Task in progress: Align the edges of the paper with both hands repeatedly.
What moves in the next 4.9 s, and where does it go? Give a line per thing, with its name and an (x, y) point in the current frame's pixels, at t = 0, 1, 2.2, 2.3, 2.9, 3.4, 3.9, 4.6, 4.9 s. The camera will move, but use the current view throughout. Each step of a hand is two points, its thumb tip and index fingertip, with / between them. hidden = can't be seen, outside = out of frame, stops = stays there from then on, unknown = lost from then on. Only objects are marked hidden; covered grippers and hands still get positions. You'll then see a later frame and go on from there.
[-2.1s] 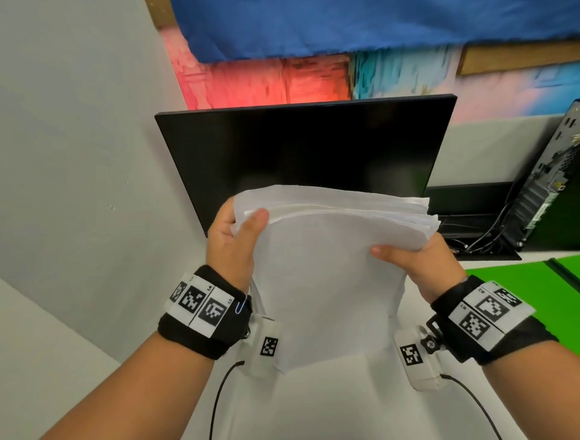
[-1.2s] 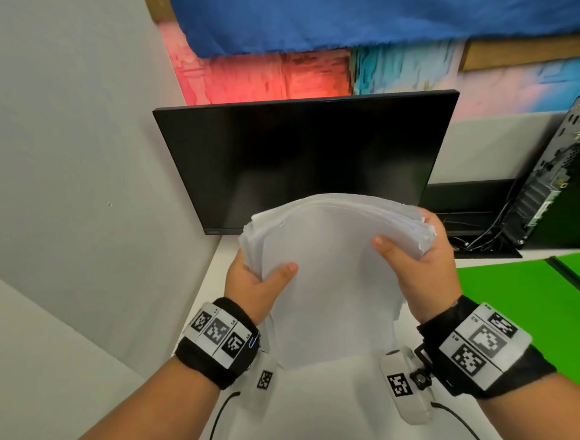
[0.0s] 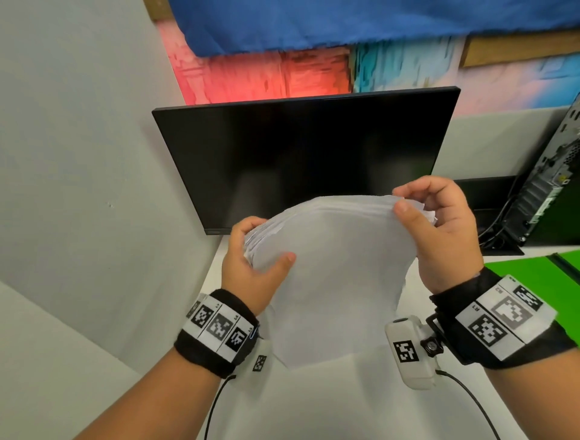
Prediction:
stack of white paper: (337, 277) (330, 219) (339, 267) (339, 264) (353, 267) (339, 226) (338, 279) stops
left hand: (301, 249)/(271, 221) (291, 260)/(281, 247) (294, 232)/(273, 211) (289, 230)/(276, 220) (278, 277)/(263, 275) (255, 253)/(248, 240) (257, 258)/(248, 244) (251, 249)/(246, 245) (263, 280)/(248, 251)
right hand: (393, 205)/(408, 188) (378, 241)/(379, 222) (393, 202)/(406, 191) (391, 202)/(406, 180) (410, 220)/(411, 226) (419, 229)/(427, 210) (407, 256)/(411, 244) (415, 238)/(418, 237) (400, 264)/(419, 237)

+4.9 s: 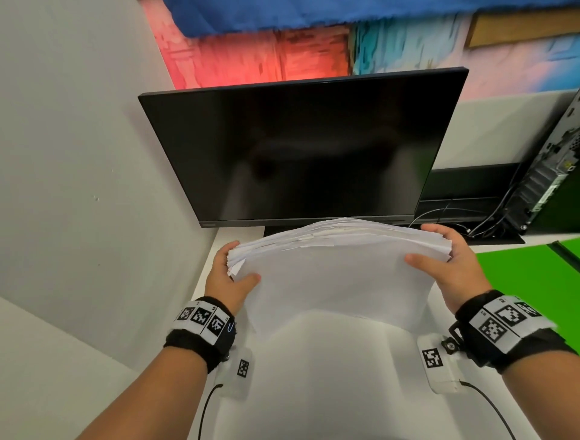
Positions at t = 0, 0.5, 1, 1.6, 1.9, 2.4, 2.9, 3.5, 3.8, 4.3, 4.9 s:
stack of white paper: (337, 274) (333, 297) (332, 290) (331, 293) (329, 295) (336, 280) (330, 300) (323, 239) (331, 279) (336, 292) (332, 292)
left hand: (261, 274)/(245, 244) (265, 284)/(252, 264) (249, 253)/(241, 247) (233, 255)/(239, 254) (226, 253)/(232, 251) (259, 258)/(257, 249) (248, 257)/(244, 246) (263, 264)/(248, 263) (265, 283)/(251, 278) (266, 291)/(251, 266) (234, 264)/(239, 261)
right hand: (403, 256)/(422, 228) (404, 277)/(411, 261) (406, 250)/(417, 242) (419, 234)/(418, 242) (417, 232)/(417, 240) (397, 242)/(407, 221) (397, 280)/(404, 258) (393, 262)/(401, 234) (399, 270)/(399, 258) (405, 275)/(420, 261) (415, 239)/(416, 253)

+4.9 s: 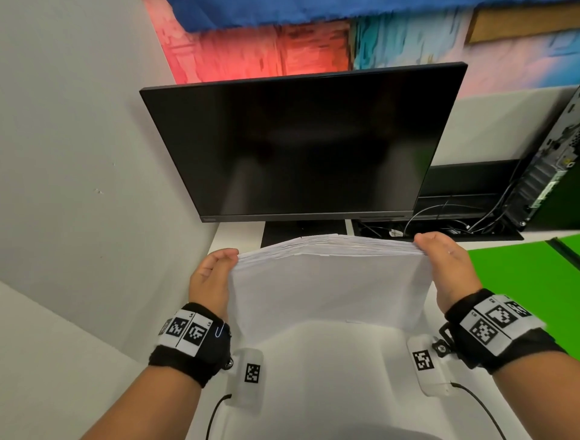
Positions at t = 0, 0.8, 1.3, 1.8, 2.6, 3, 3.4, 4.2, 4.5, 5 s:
stack of white paper: (330, 285) (331, 258) (335, 278) (327, 257) (344, 260) (343, 257) (343, 258) (344, 249) (347, 248) (348, 237)
left hand: (233, 257)/(239, 254) (254, 264)/(243, 260) (297, 264)/(289, 193) (282, 237)/(273, 246) (280, 245)/(263, 197) (288, 215)/(270, 193) (298, 219)/(286, 196) (278, 190)/(263, 171) (276, 185)/(283, 181) (299, 208)/(291, 201)
right hand: (413, 233)/(414, 247) (394, 252)/(407, 249) (364, 243)/(367, 239) (399, 237)/(413, 229) (407, 209)/(432, 166) (411, 197)/(409, 167) (406, 201)/(405, 171) (415, 172)/(416, 168) (423, 171)/(419, 161) (387, 211)/(396, 183)

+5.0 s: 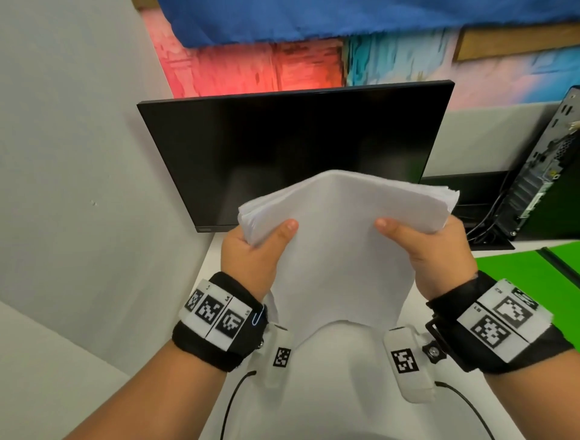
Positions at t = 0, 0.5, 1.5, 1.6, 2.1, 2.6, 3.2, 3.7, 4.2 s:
stack of white paper: (341, 249) (341, 261) (343, 262) (328, 256) (327, 280) (326, 279) (326, 277) (329, 274) (333, 291)
left hand: (293, 221)/(285, 214) (296, 232)/(277, 216) (247, 263)/(235, 253) (235, 249)/(232, 236) (259, 269)/(246, 261) (237, 254)/(246, 255) (252, 254)/(248, 250) (267, 268)/(251, 267) (292, 269)/(267, 204)
right hand: (379, 224)/(387, 196) (377, 227)/(386, 208) (422, 221)/(416, 197) (407, 222)/(407, 205) (391, 256)/(396, 259) (403, 236)/(402, 248) (402, 244)/(408, 232) (383, 263)/(394, 251) (376, 257)/(386, 250)

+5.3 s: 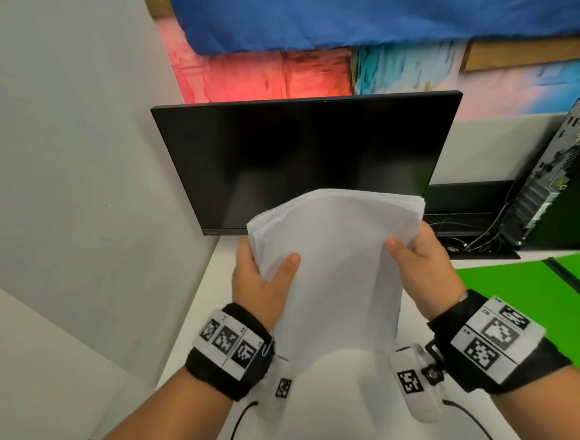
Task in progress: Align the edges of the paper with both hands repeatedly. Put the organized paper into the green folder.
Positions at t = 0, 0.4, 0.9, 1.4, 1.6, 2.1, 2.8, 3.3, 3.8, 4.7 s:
stack of white paper: (335, 274) (335, 273) (344, 256) (343, 282) (347, 274) (388, 253) outside outside (567, 342) hidden
green folder with black spine: (548, 298) (548, 298) (548, 298) (548, 298) (548, 298) (548, 298) (548, 298) outside outside outside
left hand: (295, 249)/(271, 229) (287, 233)/(276, 211) (304, 225)/(285, 219) (301, 251)/(289, 244) (303, 256)/(293, 248) (334, 240)/(326, 223) (507, 338)/(481, 338) (522, 345)/(505, 331) (482, 244)/(487, 238) (486, 331)/(461, 331)
right hand: (381, 237)/(380, 217) (395, 218)/(391, 184) (382, 228)/(392, 204) (378, 252)/(387, 233) (385, 255)/(390, 237) (424, 290)/(421, 263) outside outside outside outside

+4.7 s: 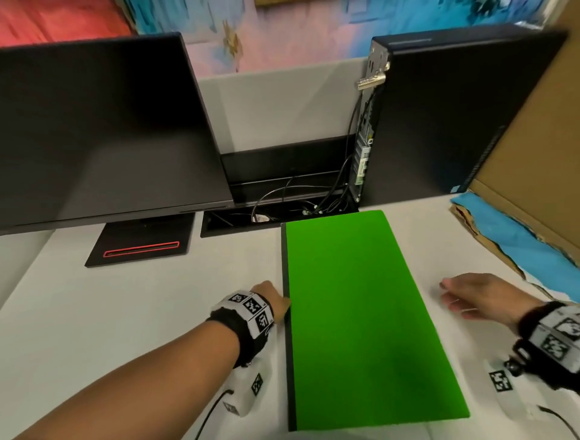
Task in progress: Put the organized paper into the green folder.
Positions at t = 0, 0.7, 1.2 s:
green folder with black spine: (362, 313) (453, 298) (469, 275)
left hand: (289, 299)/(276, 300) (370, 308)/(361, 306) (389, 300)/(378, 289)
right hand: (435, 279)/(437, 293) (495, 297)/(500, 291) (510, 283)/(511, 274)

